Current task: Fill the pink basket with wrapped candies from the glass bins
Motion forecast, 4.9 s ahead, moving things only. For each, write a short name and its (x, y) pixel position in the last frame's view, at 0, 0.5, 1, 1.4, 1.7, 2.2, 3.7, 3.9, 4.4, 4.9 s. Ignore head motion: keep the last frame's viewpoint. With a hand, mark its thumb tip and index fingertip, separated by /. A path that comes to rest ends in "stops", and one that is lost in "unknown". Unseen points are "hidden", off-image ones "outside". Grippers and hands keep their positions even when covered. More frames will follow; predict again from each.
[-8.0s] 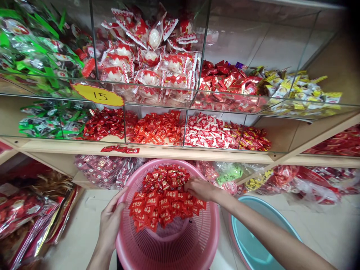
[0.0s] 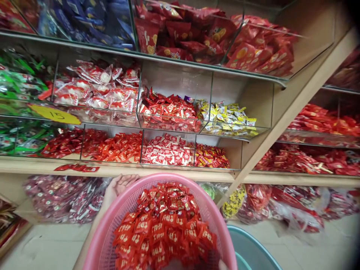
pink plastic basket: (161, 244) (162, 244) (166, 252) (169, 265) (169, 264) (170, 264) (166, 258) (167, 256) (166, 249) (166, 246)
red and white wrapped candy: hidden hidden (182, 144) (160, 195) outside outside outside hidden hidden hidden
red and white wrapped candy: hidden hidden hidden hidden hidden hidden (139, 260) outside hidden hidden

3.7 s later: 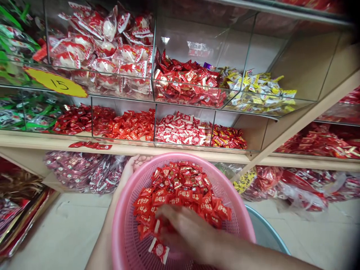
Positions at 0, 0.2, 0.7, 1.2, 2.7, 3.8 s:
pink plastic basket: (182, 225) (183, 224) (181, 218) (181, 216) (185, 228) (182, 221)
red and white wrapped candy: (160, 227) (155, 246) hidden hidden hidden hidden
right hand: (166, 232)/(159, 222) (163, 252)/(155, 245) (154, 241)/(151, 233) (182, 139)/(184, 137) (157, 257)/(153, 242) (196, 140)/(195, 139)

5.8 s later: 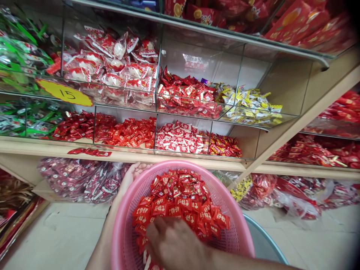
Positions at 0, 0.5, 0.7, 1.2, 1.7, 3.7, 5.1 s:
pink plastic basket: hidden (183, 228) (183, 229) (184, 240) (184, 240) hidden hidden
red and white wrapped candy: hidden hidden (174, 140) (176, 226) (179, 260) hidden hidden
right hand: (150, 238)/(151, 235) (176, 145)/(172, 146) (177, 143)/(174, 144) (182, 229)/(180, 226) (187, 264)/(184, 263) (192, 139)/(190, 139) (152, 269)/(151, 254)

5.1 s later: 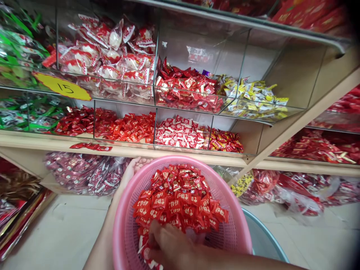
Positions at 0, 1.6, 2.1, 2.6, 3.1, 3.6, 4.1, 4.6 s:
right hand: (151, 257)/(150, 243) (161, 234)/(160, 231) (142, 245)/(144, 244) (178, 160)/(176, 161) (198, 136)/(198, 138) (199, 143)/(196, 148) (164, 241)/(170, 245) (171, 250)/(175, 253)

